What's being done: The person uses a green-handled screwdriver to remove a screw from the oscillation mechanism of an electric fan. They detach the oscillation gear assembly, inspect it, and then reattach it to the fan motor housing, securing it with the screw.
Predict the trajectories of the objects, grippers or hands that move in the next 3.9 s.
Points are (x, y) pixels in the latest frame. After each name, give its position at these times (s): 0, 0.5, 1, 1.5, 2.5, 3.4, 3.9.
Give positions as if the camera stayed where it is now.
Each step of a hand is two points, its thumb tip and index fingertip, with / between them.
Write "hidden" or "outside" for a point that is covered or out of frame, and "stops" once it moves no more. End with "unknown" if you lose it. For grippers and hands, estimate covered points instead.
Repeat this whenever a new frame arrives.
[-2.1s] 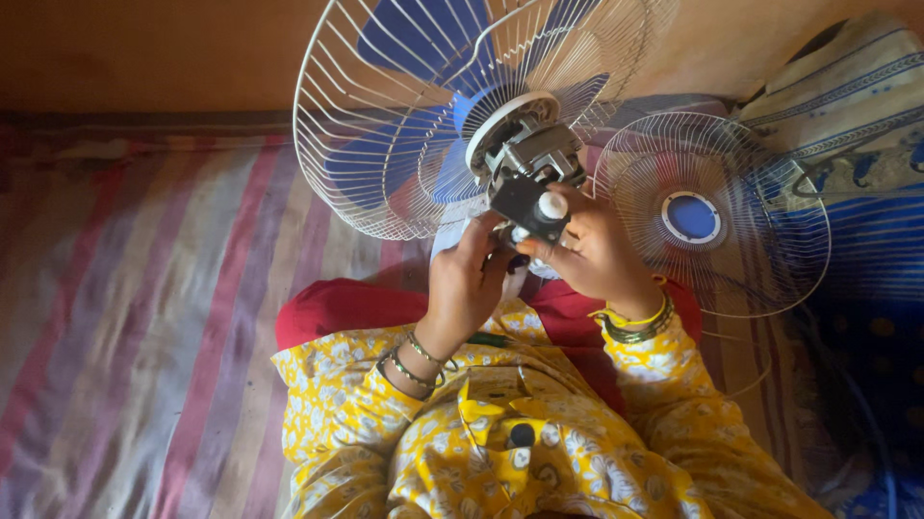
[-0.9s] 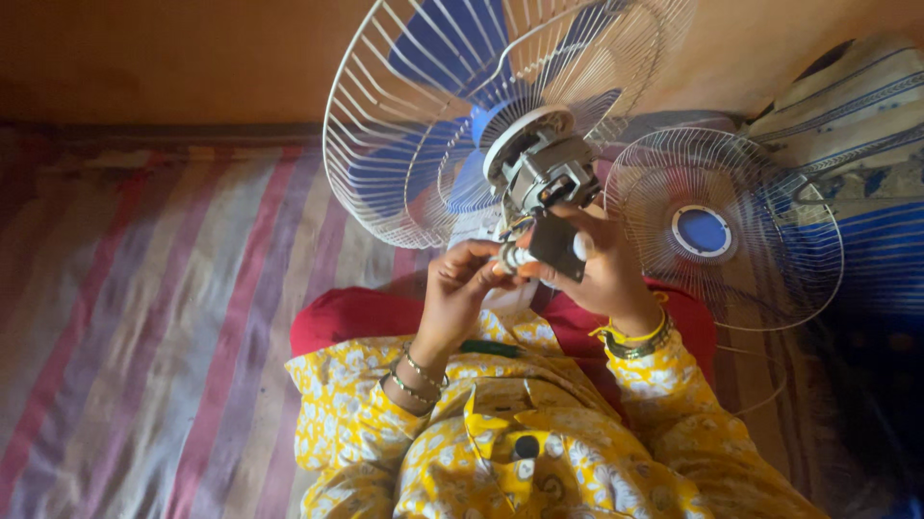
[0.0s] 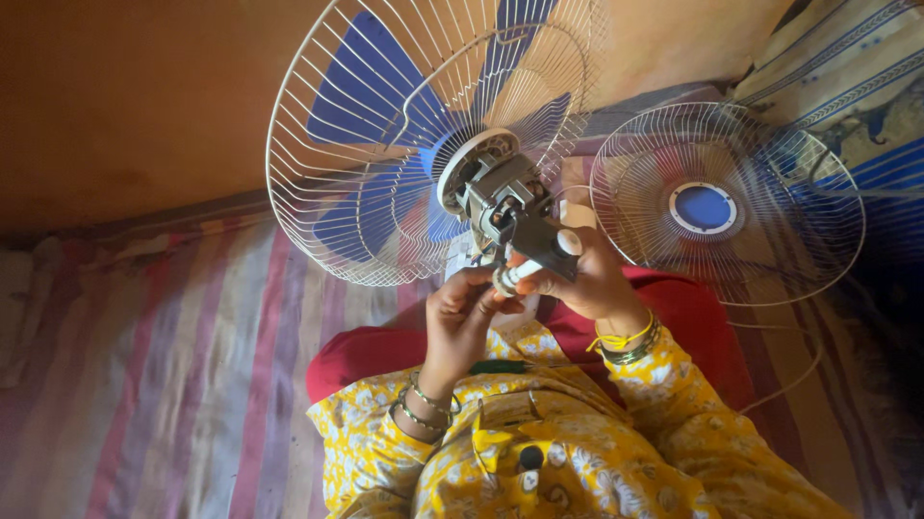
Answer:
black gearbox cover with white knob and gear shaft: (540, 254) (545, 258) (563, 257) (570, 263) (568, 284) (539, 246) (534, 245)
left hand: (500, 291)/(502, 279) (506, 298)/(508, 286) (511, 299)/(505, 269) (510, 309)/(501, 286) (508, 316)/(510, 287) (513, 296)/(496, 263) (512, 292)/(496, 261)
right hand: (523, 287)/(521, 264) (528, 292)/(528, 268) (541, 294)/(541, 262) (546, 299)/(544, 277) (537, 315)/(536, 287) (522, 281)/(523, 241) (521, 279)/(520, 258)

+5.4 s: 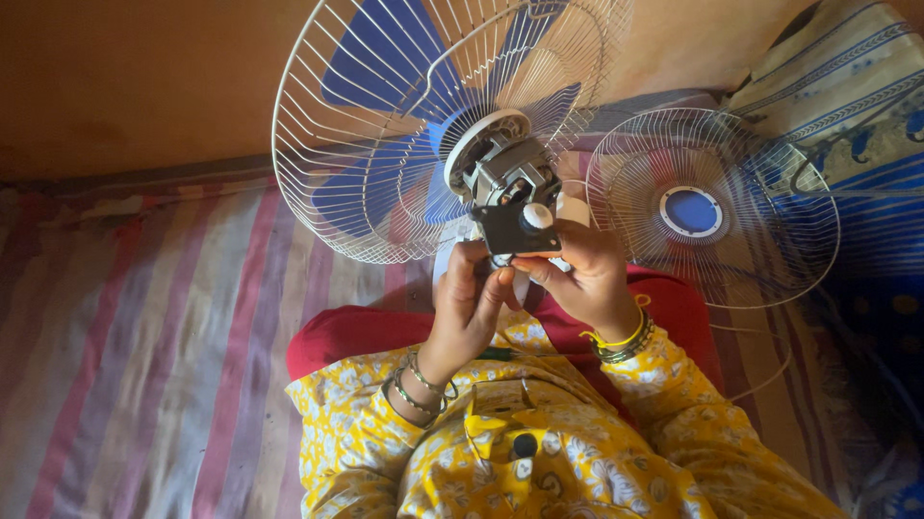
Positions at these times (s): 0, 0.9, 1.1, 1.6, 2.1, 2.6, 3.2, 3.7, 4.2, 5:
black gearbox cover with white knob and gear shaft: (517, 231) (533, 242) (541, 250) (537, 271) (539, 266) (552, 262) (555, 263) (553, 247) (556, 232) (534, 234)
left hand: (510, 273)/(500, 255) (514, 285)/(504, 252) (515, 289)/(510, 258) (505, 284)/(506, 275) (505, 284)/(500, 272) (519, 279)/(516, 254) (491, 283)/(503, 243) (457, 252)/(511, 220) (465, 273)/(514, 236) (499, 273)/(501, 237)
right hand: (517, 260)/(518, 242) (520, 270)/(526, 249) (524, 273)/(527, 247) (516, 284)/(520, 261) (522, 292)/(514, 258) (527, 279)/(519, 248) (524, 278)/(524, 253) (535, 266)/(537, 253) (531, 255)/(533, 233) (515, 257)/(524, 226)

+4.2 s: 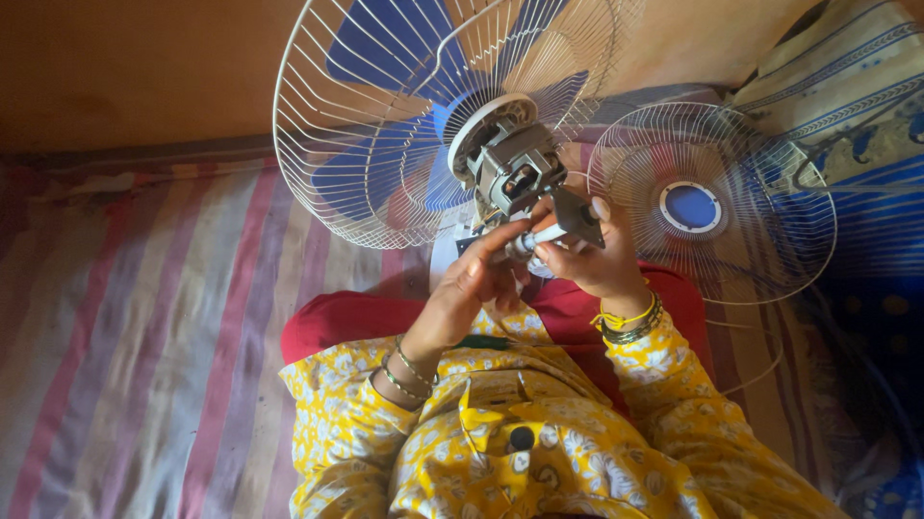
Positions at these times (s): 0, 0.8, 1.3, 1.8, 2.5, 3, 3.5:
black gearbox cover with white knob and gear shaft: (564, 225) (542, 226) (472, 226) (418, 284) (391, 286) (387, 292) (385, 297)
left hand: (471, 262)/(521, 227) (504, 264)/(507, 227) (467, 253)/(470, 230) (425, 299)/(408, 266) (398, 299)/(394, 288) (394, 305)/(391, 295) (392, 309)/(389, 301)
right hand: (537, 247)/(540, 225) (521, 249)/(532, 217) (511, 254)/(512, 211) (447, 303)/(440, 294) (445, 328)/(446, 313) (443, 346)/(445, 342) (450, 350)/(466, 337)

